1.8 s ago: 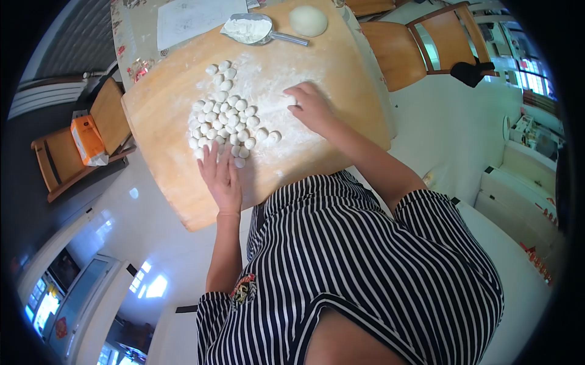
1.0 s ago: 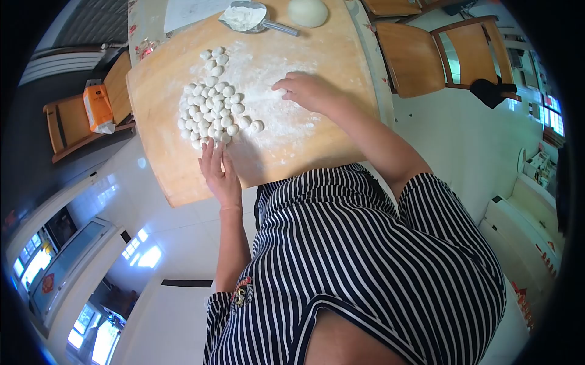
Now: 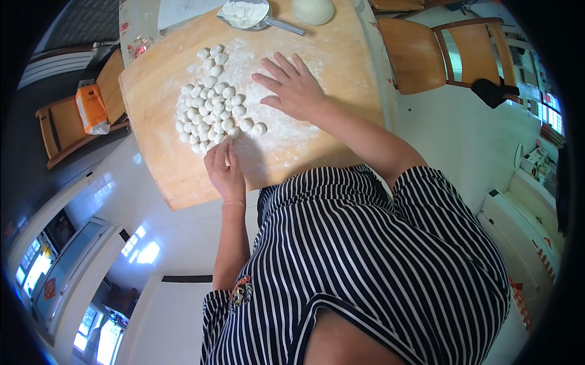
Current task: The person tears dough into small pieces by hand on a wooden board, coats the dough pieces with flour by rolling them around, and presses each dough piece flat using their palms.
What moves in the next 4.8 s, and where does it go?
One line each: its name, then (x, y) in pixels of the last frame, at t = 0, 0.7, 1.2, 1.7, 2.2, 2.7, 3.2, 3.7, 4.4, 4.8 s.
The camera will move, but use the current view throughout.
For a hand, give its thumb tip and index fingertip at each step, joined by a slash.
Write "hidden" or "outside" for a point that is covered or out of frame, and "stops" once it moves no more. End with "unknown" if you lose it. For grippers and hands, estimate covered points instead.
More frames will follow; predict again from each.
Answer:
small dough piece: (260, 129) (264, 131) hidden hidden hidden (330, 53) stops
small dough piece: (246, 124) (246, 124) (246, 124) (246, 128) (314, 115) (323, 106) (334, 95) (347, 82) stops
small dough piece: (239, 111) (239, 111) (239, 111) (239, 111) (239, 111) (239, 111) (241, 113) (300, 133) (309, 74) (315, 40)
small dough piece: hidden hidden hidden hidden (236, 133) (236, 133) (236, 133) (236, 133) (238, 133) (291, 128)
left hand: (230, 148)/(229, 138) (264, 136)/(265, 120) (276, 136)/(271, 123) (251, 134)/(246, 118) (316, 119)/(311, 106) (269, 140)/(261, 131) (248, 115)/(234, 111) (308, 134)/(295, 121) (238, 140)/(236, 126) (290, 134)/(286, 122)
right hand: (263, 100)/(256, 72) (283, 86)/(271, 68) (274, 102)/(270, 74) (271, 119)/(261, 93) (312, 60)/(310, 43) (286, 116)/(279, 90) (291, 111)/(280, 89) (288, 95)/(283, 71) (286, 122)/(277, 100) (316, 64)/(314, 47)

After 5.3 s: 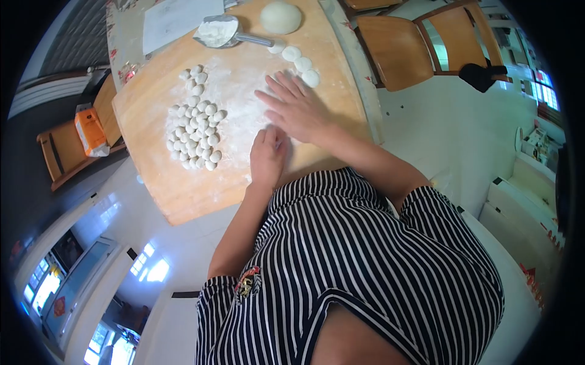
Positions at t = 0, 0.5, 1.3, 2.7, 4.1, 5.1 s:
small dough piece: (216, 156) (213, 155) (277, 125) hidden (313, 86) (313, 86)
small dough piece: hidden (219, 116) (219, 116) (219, 116) (220, 116) (284, 138)
left hand: (283, 142)/(280, 133) (219, 166)/(214, 153) (277, 131)/(273, 119) (240, 153)/(227, 145) (218, 126)/(215, 111) (288, 143)/(285, 132)
right hand: (269, 110)/(259, 91) (267, 127)/(257, 102) (294, 78)/(289, 56) (268, 119)/(255, 98) (262, 129)/(251, 105) (303, 98)/(294, 79)

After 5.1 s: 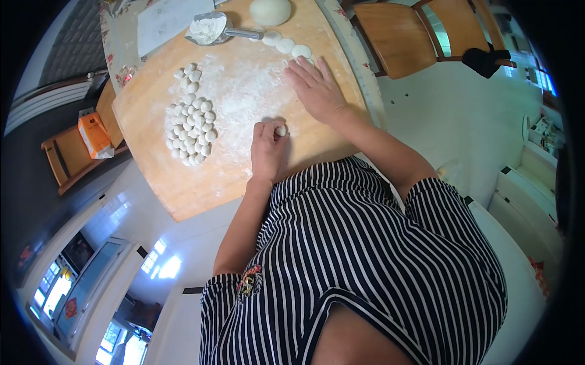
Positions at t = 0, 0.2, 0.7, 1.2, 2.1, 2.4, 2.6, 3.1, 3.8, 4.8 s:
metal flour scoop: (211, 29) (211, 29) (211, 29) (211, 29) (211, 29) (211, 29) (211, 29) (195, 28) (158, 31) (155, 30)
small dough piece: (282, 130) (282, 129) hidden hidden (294, 61) (294, 61) (294, 61) (294, 61) (294, 61) hidden
left hand: (285, 135)/(281, 125) (284, 134)/(279, 123) (211, 155)/(204, 150) (216, 139)/(212, 127) (272, 132)/(266, 121) (234, 128)/(231, 125) (203, 52)/(213, 58) (190, 40)/(199, 41) (154, 40)/(158, 40) (245, 92)/(239, 82)
right hand: (299, 89)/(287, 69) (287, 91)/(279, 73) (246, 142)/(232, 119) (255, 133)/(240, 117) (259, 105)/(246, 88) (256, 123)/(244, 101) (255, 124)/(243, 102) (257, 123)/(242, 100) (259, 122)/(242, 100) (280, 65)/(276, 44)

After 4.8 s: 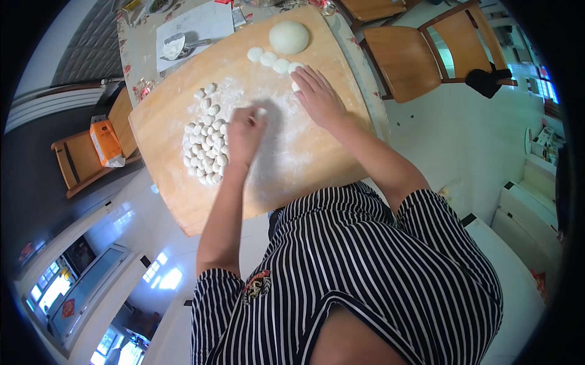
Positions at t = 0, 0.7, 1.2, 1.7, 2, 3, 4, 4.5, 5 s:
small dough piece: (261, 112) hidden hidden hidden hidden (307, 91) stops
small dough piece: (210, 89) (210, 89) (210, 86) (267, 125) (298, 149) (333, 128) hidden hidden hidden
left hand: (264, 118)/(258, 108) (251, 165)/(249, 154) (209, 94)/(210, 80) (267, 137)/(259, 129) (303, 153)/(295, 142) (230, 133)/(225, 124) (242, 139)/(239, 128) (291, 159)/(286, 151) (300, 158)/(296, 145)
right hand: (297, 93)/(294, 73) (266, 150)/(256, 128) unknown

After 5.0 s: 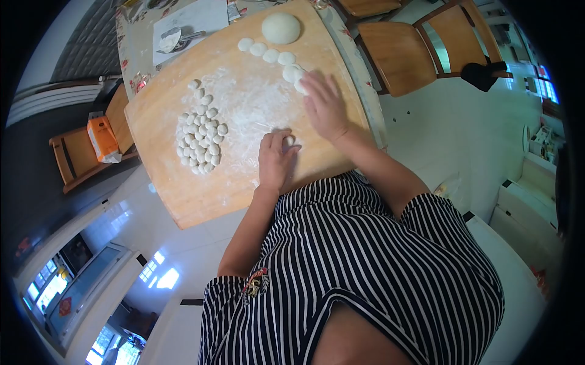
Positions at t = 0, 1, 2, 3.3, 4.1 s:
small dough piece: (290, 141) (322, 89) stops
small dough piece: (222, 130) (229, 130) hidden hidden (327, 103)
left hand: (293, 147)/(288, 133) (230, 136)/(230, 123) (279, 144)/(272, 134) (289, 134)/(280, 121) (223, 141)/(220, 128)
right hand: (309, 95)/(304, 77) (262, 142)/(249, 123) (265, 123)/(254, 104) (296, 112)/(280, 100) (254, 133)/(245, 110)

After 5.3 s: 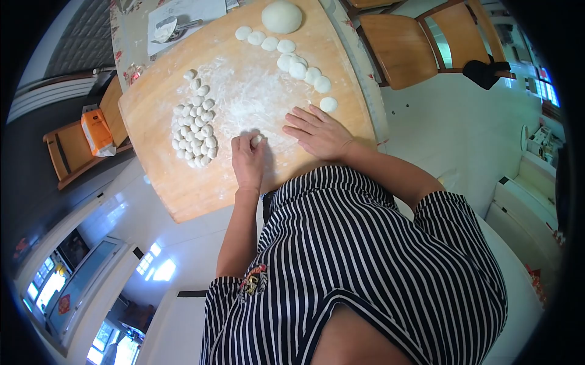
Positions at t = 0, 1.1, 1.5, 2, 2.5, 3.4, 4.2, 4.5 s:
small dough piece: (257, 141) hidden hidden hidden hidden (310, 113) stops
small dough piece: hidden (207, 115) (208, 116) (256, 130) (256, 131) hidden hidden hidden
small dough piece: hidden (208, 104) (208, 104) (208, 104) (208, 104) (208, 104) (227, 122) (261, 128)
left hand: (261, 143)/(255, 131) (216, 150)/(212, 144) (207, 120)/(205, 112) (258, 131)/(255, 130) (265, 136)/(257, 122) (204, 136)/(202, 132) (226, 120)/(225, 117) (264, 125)/(258, 122)
right hand: (302, 142)/(287, 127) (242, 133)/(230, 112) (241, 132)/(229, 111) (283, 109)/(269, 94) (284, 111)/(271, 94) (234, 140)/(224, 119) (253, 132)/(241, 118) (287, 102)/(278, 87)

